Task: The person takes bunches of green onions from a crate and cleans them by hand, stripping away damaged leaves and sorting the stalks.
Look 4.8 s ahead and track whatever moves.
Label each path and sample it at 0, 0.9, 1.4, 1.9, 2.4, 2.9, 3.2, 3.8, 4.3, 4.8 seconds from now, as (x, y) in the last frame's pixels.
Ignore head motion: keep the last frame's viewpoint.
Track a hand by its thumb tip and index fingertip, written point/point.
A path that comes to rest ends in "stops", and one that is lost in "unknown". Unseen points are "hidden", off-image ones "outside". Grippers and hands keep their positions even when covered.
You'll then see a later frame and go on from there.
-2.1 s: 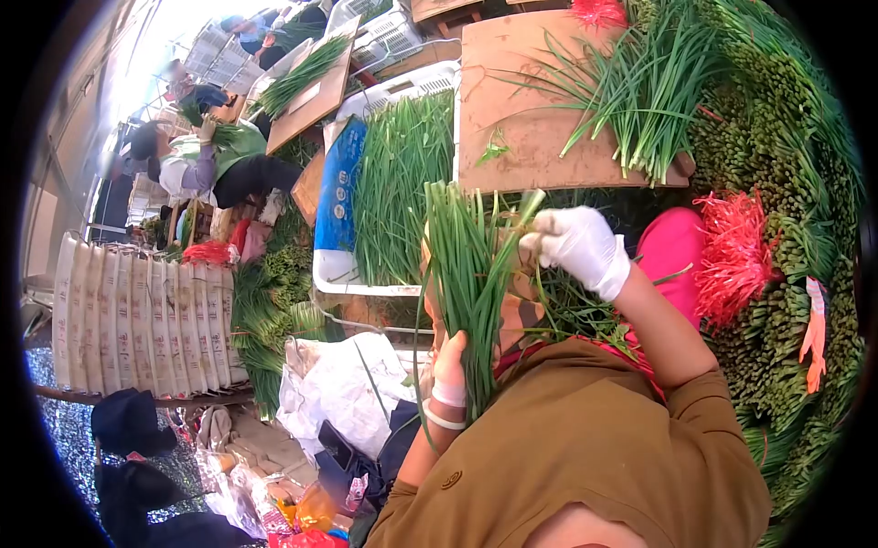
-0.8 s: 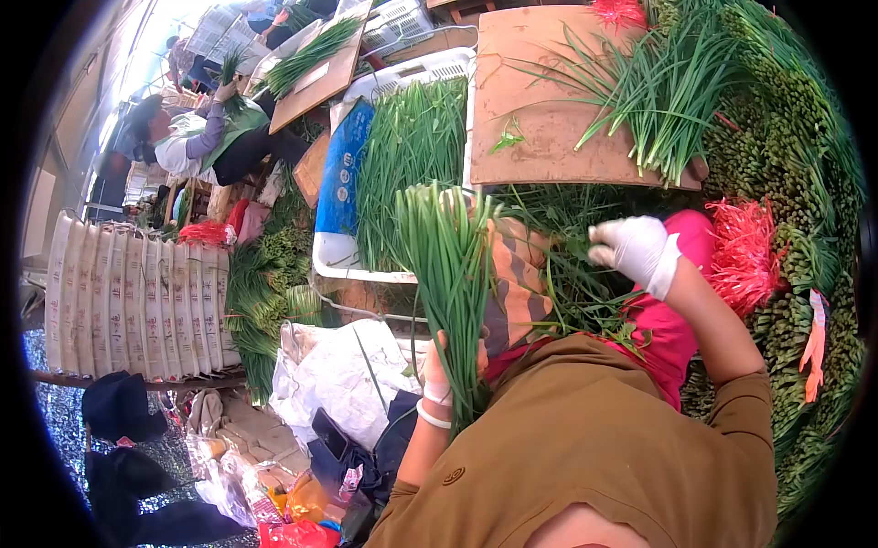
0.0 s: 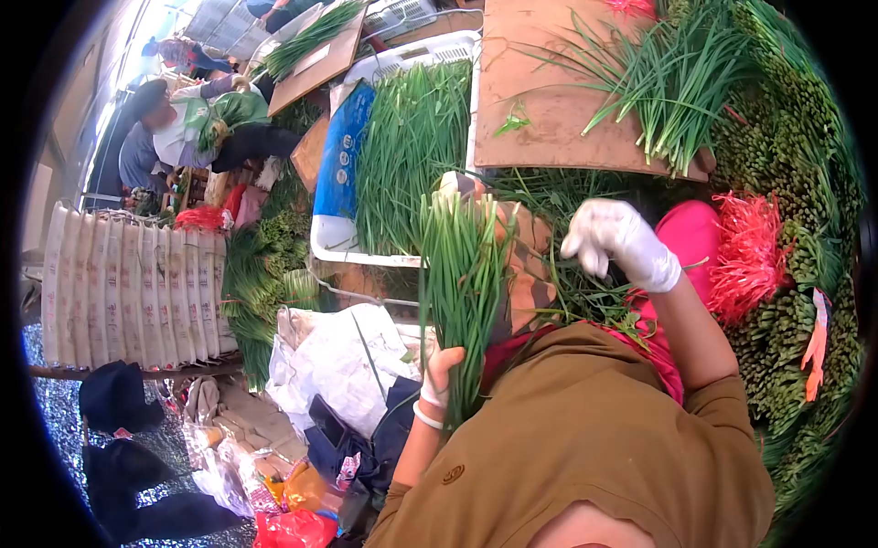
bunch of green onions: (461, 288) (457, 283) (452, 284) (458, 280) (453, 275) (474, 290) (466, 288) (481, 287) (490, 304) (493, 313)
left hand: (459, 348)/(475, 341) (461, 338)/(473, 317) (451, 340)/(471, 326) (455, 349)/(472, 329) (450, 355)/(464, 316) (467, 357)/(471, 321) (458, 351)/(467, 319) (459, 357)/(451, 316) (445, 357)/(448, 322) (445, 361)/(450, 326)
right hand: (576, 227)/(572, 245) (495, 256)/(514, 241) (649, 338)/(640, 339) (497, 304)/(498, 291) (573, 230)/(556, 212) (506, 238)/(515, 228) (507, 345)/(517, 346) (514, 187)/(497, 155) (542, 239)/(541, 231) (558, 262)/(558, 256)

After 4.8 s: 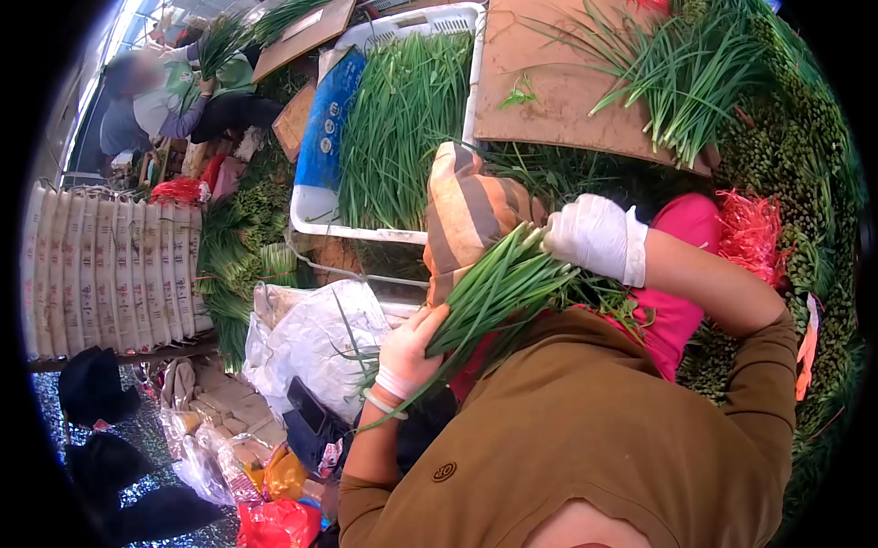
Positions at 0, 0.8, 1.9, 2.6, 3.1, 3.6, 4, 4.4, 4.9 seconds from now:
bunch of green onions: (494, 295) (498, 293) (479, 319) (500, 300) (513, 296) (509, 301) (507, 297) (500, 302) (513, 294)
left hand: (439, 345)/(446, 307) (439, 342)/(445, 312) (403, 317)/(384, 272) (490, 275)/(452, 224) (495, 287)/(501, 254) (510, 305)/(524, 291) (519, 317)/(535, 300) (518, 315)/(535, 300) (517, 307)/(531, 295)
right hand: (565, 244)/(565, 237) (633, 198)/(635, 193) (541, 257)/(535, 251) (615, 187)/(614, 182) (516, 247)/(529, 242) (543, 248)/(521, 229) (512, 249)/(508, 241) (493, 266)/(492, 264) (543, 257)/(528, 230)

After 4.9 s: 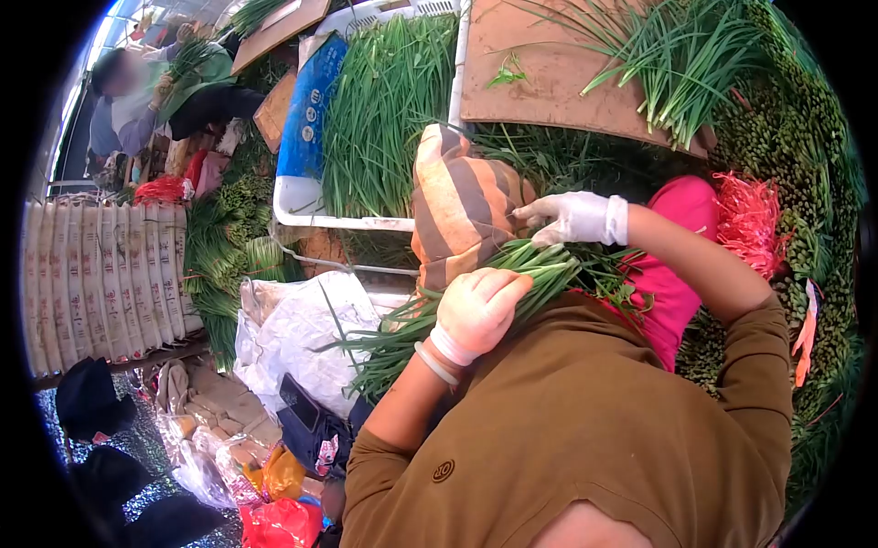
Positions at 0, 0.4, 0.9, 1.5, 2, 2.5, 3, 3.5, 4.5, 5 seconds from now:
bunch of green onions: (508, 282) (505, 285) (509, 283) (509, 288) (514, 293) (509, 288) (472, 291) (489, 298) (491, 283) (498, 289)
left hand: (512, 296)/(527, 283) (518, 303)/(536, 287) (516, 305)/(532, 282) (513, 304)/(526, 280) (505, 295)/(511, 260) (498, 285)/(471, 238) (457, 277)/(446, 227) (465, 282)/(443, 234) (472, 280)/(451, 236) (463, 273)/(441, 230)
right hand: (537, 242)/(520, 213) (485, 226)/(492, 226) (559, 246)/(559, 247) (606, 155)/(611, 155) (513, 231)/(515, 229) (560, 271)/(550, 256) (551, 231)/(539, 227) (497, 273)/(499, 260) (509, 259)/(521, 252) (706, 297)/(689, 279)

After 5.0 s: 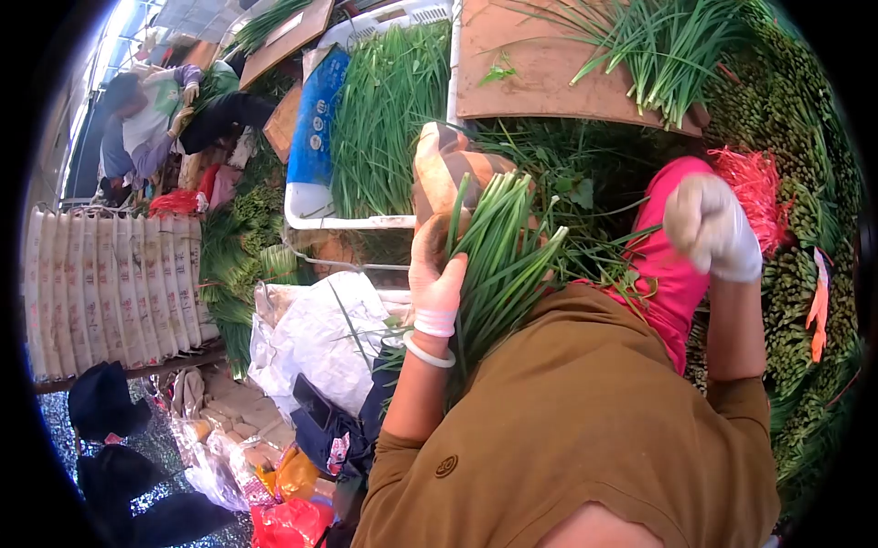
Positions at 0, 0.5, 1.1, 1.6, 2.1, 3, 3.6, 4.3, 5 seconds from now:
bunch of green onions: (497, 271) (506, 255) (483, 259) (480, 248) (455, 238) (453, 228) (453, 231) (417, 249) (393, 245)
left hand: (461, 257)/(438, 217) (530, 310)/(523, 242) (450, 262)/(423, 218) (453, 266)/(427, 225) (481, 273)/(422, 229) (473, 273)/(419, 225) (473, 273)/(419, 226) (434, 262)/(400, 217) (410, 269)/(394, 231)
right hand: (695, 249)/(676, 234) (546, 202)/(540, 205) (722, 140)/(714, 116) (527, 220)/(518, 204) (479, 213)/(465, 204) (531, 243)/(525, 234) (537, 260)/(527, 232) (517, 205)/(508, 191) (453, 242)/(441, 219)

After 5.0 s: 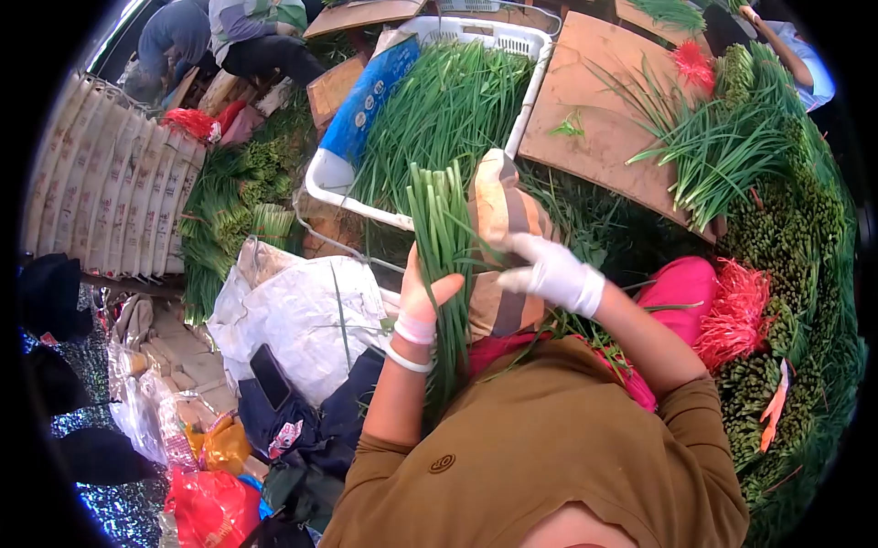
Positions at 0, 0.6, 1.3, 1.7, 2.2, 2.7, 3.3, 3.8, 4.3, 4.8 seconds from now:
bunch of green onions: (443, 253) (451, 243) (453, 259) (503, 251) (572, 268) (575, 268) (582, 271) (781, 138) (792, 101) (677, 121)
left hand: (453, 282)/(447, 240) (464, 263)/(431, 222) (452, 282)/(471, 255) (521, 295)/(489, 226) (584, 291)/(581, 209) (661, 161)/(663, 153) (610, 268)/(608, 237) (590, 254)/(591, 247) (590, 211)/(588, 210) (619, 111)/(609, 117)
right hand: (506, 271)/(498, 246) (620, 322)/(612, 331) (590, 230)/(574, 202) (512, 248)/(507, 195) (605, 188)/(588, 156) (616, 198)/(595, 172) (604, 208)/(595, 191) unknown

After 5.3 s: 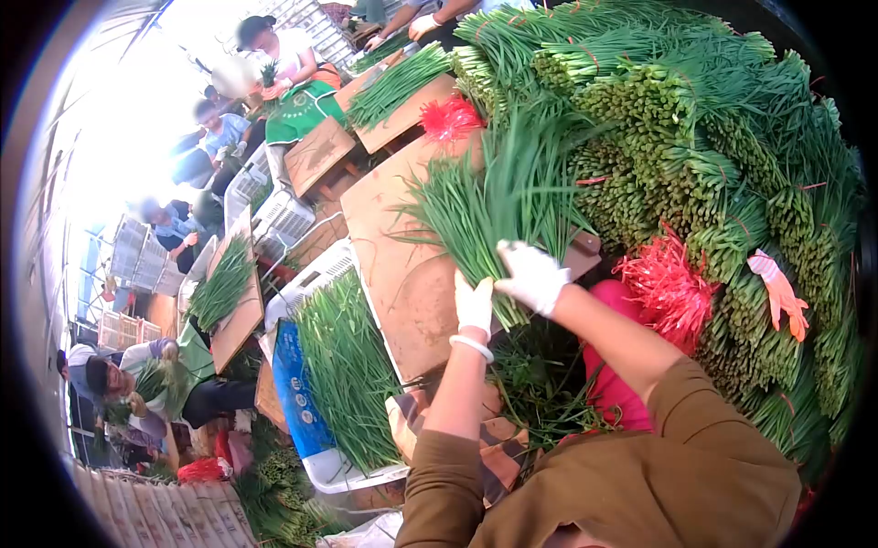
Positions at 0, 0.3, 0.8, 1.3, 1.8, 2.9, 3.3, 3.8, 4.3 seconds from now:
bunch of green onions: (466, 230) (438, 261) (439, 247) (430, 256) (435, 272) (436, 263) (434, 262) (443, 252) (409, 216)
loose pile of green onions: (549, 185) (549, 185) (519, 203) (502, 207) (512, 222) (474, 242) (474, 242) (476, 251) (441, 220)
left hand: (486, 279)/(465, 260) (434, 304)/(419, 295) (492, 294)/(487, 274) (447, 305)/(438, 287) (403, 314)/(380, 313) (452, 299)/(416, 293) (444, 299)/(419, 290) (436, 256)/(430, 260) (435, 241)/(395, 213)
right hand: (500, 278)/(509, 248) (472, 306)/(468, 292) (524, 244)/(511, 226) (491, 246)/(491, 233) (536, 261)/(555, 248) (572, 216)/(576, 220) (552, 188)/(560, 189) (456, 241)/(476, 220) (422, 230)/(415, 208)

